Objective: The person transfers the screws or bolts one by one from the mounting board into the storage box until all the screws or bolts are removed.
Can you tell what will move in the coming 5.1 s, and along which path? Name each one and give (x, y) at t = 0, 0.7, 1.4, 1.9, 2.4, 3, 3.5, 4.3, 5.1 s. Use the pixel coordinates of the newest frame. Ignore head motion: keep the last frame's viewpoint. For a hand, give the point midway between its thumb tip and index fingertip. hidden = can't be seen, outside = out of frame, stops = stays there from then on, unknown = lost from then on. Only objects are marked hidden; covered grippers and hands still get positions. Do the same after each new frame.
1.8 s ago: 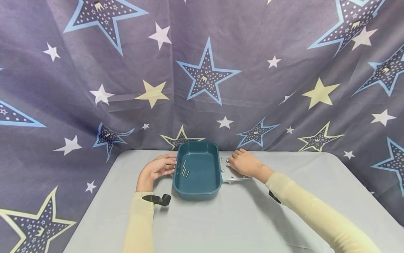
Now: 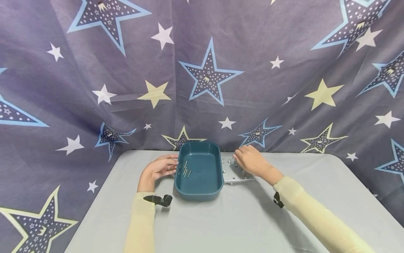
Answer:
silver bolt: hidden hidden (229, 149) (219, 148) (210, 149) (203, 151) (199, 159) (196, 169) (193, 169)
right hand: (231, 156) (229, 149) (226, 146) (216, 146) (205, 146) (197, 149) (193, 156) (191, 166) (189, 165)

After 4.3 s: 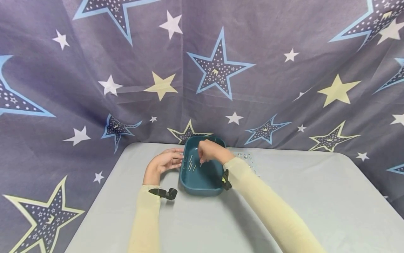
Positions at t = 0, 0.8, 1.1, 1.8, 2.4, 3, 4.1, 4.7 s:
silver bolt: (201, 164) (199, 164) (199, 164) hidden hidden (197, 162) (193, 158) (193, 158)
right hand: (196, 161) (194, 160) (195, 160) (194, 159) (194, 160) (193, 157) (225, 143) (238, 146)

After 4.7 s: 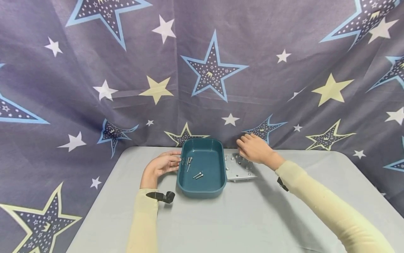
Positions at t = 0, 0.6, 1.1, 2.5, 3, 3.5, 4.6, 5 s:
right hand: (234, 147) (231, 153) stops

